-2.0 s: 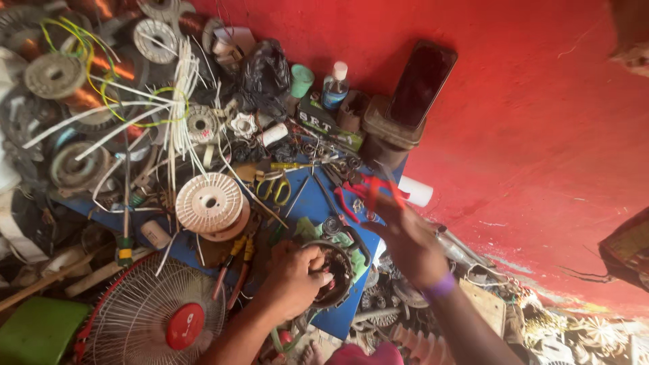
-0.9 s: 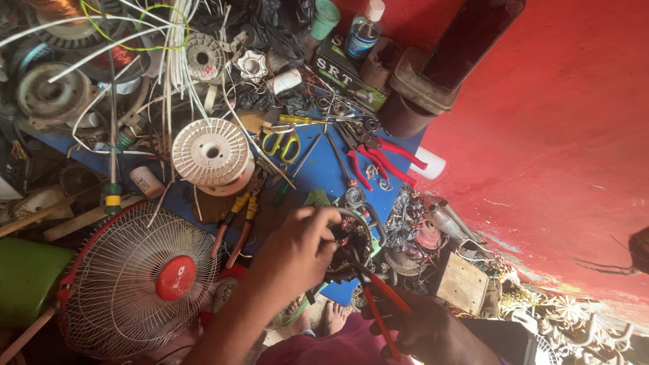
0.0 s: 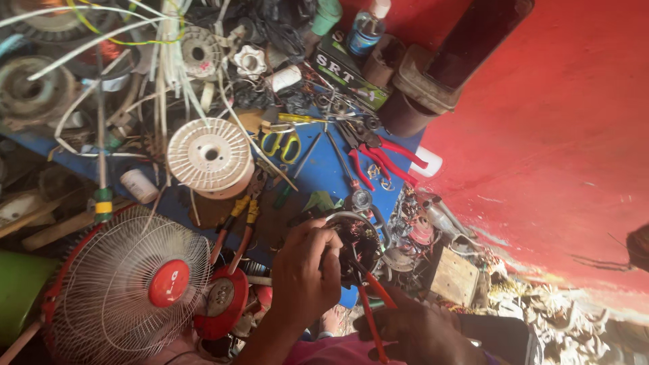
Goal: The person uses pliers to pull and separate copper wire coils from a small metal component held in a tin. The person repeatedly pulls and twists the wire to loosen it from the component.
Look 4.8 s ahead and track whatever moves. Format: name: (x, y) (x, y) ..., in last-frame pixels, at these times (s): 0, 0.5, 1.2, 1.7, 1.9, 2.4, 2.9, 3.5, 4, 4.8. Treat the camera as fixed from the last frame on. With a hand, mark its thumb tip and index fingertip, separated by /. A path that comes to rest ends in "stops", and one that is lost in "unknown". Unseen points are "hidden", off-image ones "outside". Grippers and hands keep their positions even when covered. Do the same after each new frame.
orange-handled cutting pliers: (367, 285) (359, 290) (352, 280) (346, 290) (355, 280) (349, 287) (350, 283) (330, 302) (363, 219) (416, 254)
left hand: (329, 249)/(332, 242) (328, 246)/(326, 250) (329, 239)/(332, 240) (326, 243)/(316, 258) (325, 243)/(315, 260) (326, 239)/(317, 260) (326, 240)/(318, 258) (323, 251)/(322, 231) (339, 264)/(336, 233) (369, 272)/(343, 239)
right hand: (383, 323)/(370, 289) (368, 325)/(363, 306) (372, 331)/(372, 319) (358, 334)/(360, 287) (390, 334)/(396, 327) (361, 326)/(352, 324) (383, 336)/(337, 303) (349, 339)/(351, 290) (352, 265)/(386, 208) (396, 286)/(418, 240)

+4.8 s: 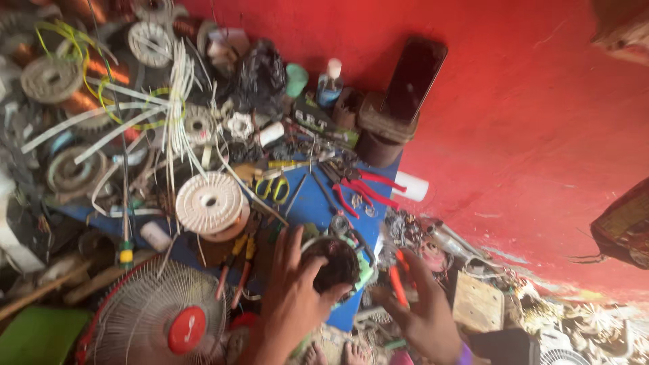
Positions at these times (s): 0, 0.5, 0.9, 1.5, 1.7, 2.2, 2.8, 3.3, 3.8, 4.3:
orange-handled cutting pliers: (396, 268) (376, 328) (367, 315) (375, 312) (369, 312) (355, 300) (355, 298) (356, 302) (352, 301) (348, 307)
left hand: (346, 284)/(321, 258) (333, 273)/(323, 271) (334, 273)/(326, 268) (327, 268)/(326, 262) (330, 266)/(323, 265) (323, 276)/(320, 267) (321, 279)/(316, 275) (321, 277)/(320, 271) (322, 278)/(321, 275) (322, 278)/(318, 279)
right hand: (379, 298)/(398, 255) (384, 360)/(374, 330) (379, 351)/(365, 335) (392, 340)/(383, 337) (389, 350)/(375, 331) (372, 324)/(357, 321) (370, 349)/(368, 345) (375, 330)/(360, 316) (364, 347)/(367, 336) (360, 351)/(360, 350)

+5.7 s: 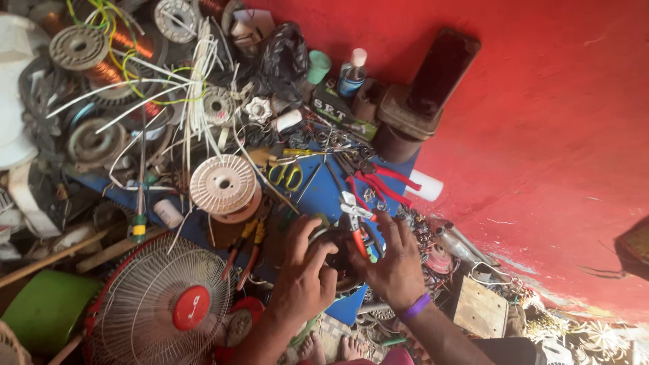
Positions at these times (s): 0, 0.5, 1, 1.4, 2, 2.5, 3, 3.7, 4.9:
orange-handled cutting pliers: (357, 219) (407, 323) (367, 311) (362, 298) (358, 295) (361, 293) (355, 291) (357, 300) (353, 312)
left hand: (324, 265)/(329, 250) (346, 274)/(335, 273) (336, 272)/(330, 262) (335, 273)/(331, 263) (331, 272)/(330, 269) (330, 270)/(327, 268) stops
right hand: (350, 249)/(377, 212) (404, 348)/(406, 320) (386, 362)/(372, 343) (375, 350)/(378, 346) (393, 330)/(374, 314) (394, 331)/(359, 316) (399, 331)/(350, 303) (365, 335)/(374, 321) (343, 343)/(338, 329)

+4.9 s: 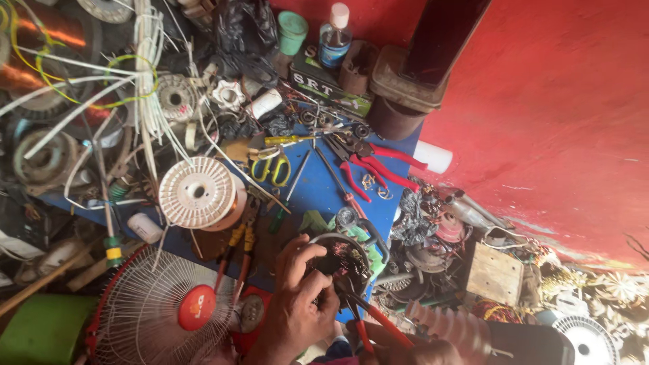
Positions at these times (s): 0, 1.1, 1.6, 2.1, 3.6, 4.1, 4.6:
round metal motor housing with copper coils: (337, 268) (336, 268) (336, 268) (336, 268) hidden (329, 279) (333, 274)
left hand: (328, 288)/(323, 289) (326, 288)/(321, 292) (325, 290)/(321, 294) (325, 290)/(320, 295) (300, 310)/(295, 296) (326, 299)/(319, 292) (332, 294)/(327, 294)
right hand: (354, 347)/(348, 330) (358, 348)/(349, 326) (370, 352)/(359, 335) (373, 353)/(361, 332) (380, 358)/(362, 320) (395, 363)/(372, 324) (385, 355)/outside

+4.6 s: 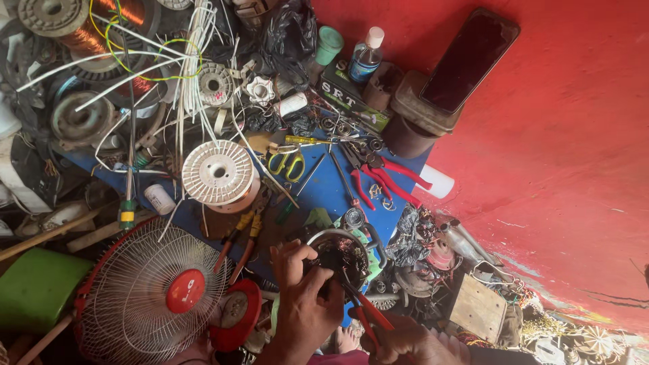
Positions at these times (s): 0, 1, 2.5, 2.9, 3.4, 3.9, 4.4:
orange-handled cutting pliers: (361, 304) (360, 305) (410, 230) (344, 181) stops
left hand: (333, 281)/(329, 278) (330, 284)/(328, 278) (338, 281)/(335, 267) (334, 285)/(334, 268) (328, 286)/(333, 269) (335, 281)/(331, 252) (346, 283)/(334, 236)
right hand: (372, 350)/(393, 364) (381, 341)/(373, 331) (416, 281)/(426, 223) (363, 209)/(378, 180) (343, 274)/(375, 216) (369, 283)/(378, 227) (366, 253)/(376, 226)

